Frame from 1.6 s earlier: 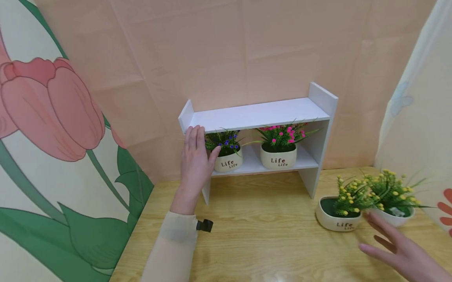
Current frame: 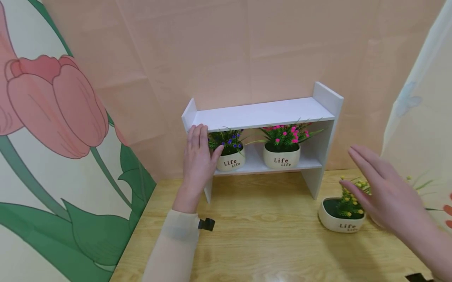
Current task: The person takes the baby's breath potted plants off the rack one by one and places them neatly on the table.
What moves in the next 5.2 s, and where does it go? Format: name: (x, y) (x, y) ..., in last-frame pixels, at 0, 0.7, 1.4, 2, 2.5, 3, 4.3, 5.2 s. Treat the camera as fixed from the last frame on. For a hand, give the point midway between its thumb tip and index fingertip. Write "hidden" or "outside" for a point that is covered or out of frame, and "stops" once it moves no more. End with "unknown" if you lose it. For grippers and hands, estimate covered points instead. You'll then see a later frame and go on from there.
right hand: (355, 167) (337, 139) (332, 128) (326, 126) stops

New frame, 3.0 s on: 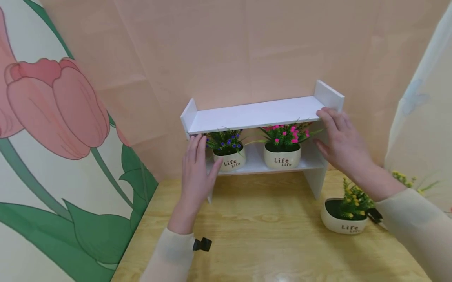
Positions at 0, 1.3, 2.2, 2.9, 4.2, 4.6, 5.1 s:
left hand: (222, 148) (238, 182) (233, 175) (229, 161) (231, 151) stops

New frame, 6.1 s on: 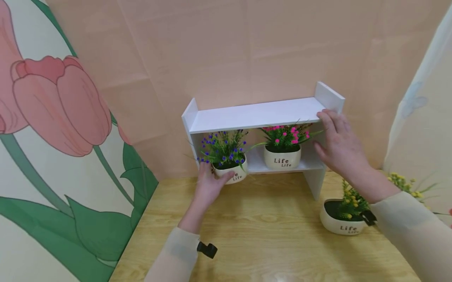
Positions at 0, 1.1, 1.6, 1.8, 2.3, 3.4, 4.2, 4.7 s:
purple flowers in white pot: (229, 163) (231, 179) (245, 189) (250, 193) (264, 199) (293, 207) (299, 208) (300, 209)
left hand: (232, 161) (237, 177) (249, 190) (255, 194) (271, 200) (296, 207) (302, 210) (303, 211)

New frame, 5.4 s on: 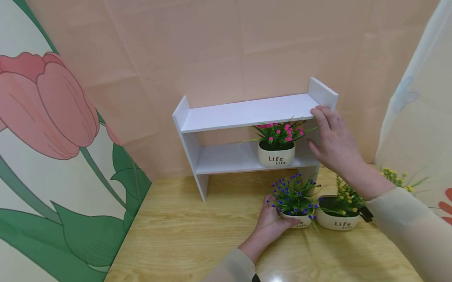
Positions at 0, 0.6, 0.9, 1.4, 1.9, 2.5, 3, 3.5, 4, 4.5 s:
left hand: (299, 208) (300, 207) (299, 207) (283, 205) (276, 203) (263, 179) (263, 162) (269, 153) (273, 147) (277, 145)

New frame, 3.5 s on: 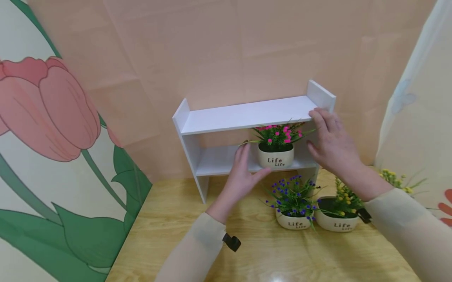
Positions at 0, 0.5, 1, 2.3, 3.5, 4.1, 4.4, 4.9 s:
pink flowers in white pot: (275, 150) (275, 150) (276, 149) (276, 149) (274, 152) (270, 159) (267, 162) (259, 169)
left hand: (268, 154) (272, 149) (276, 147) (280, 148) (278, 151) (274, 158) (271, 162) (261, 169)

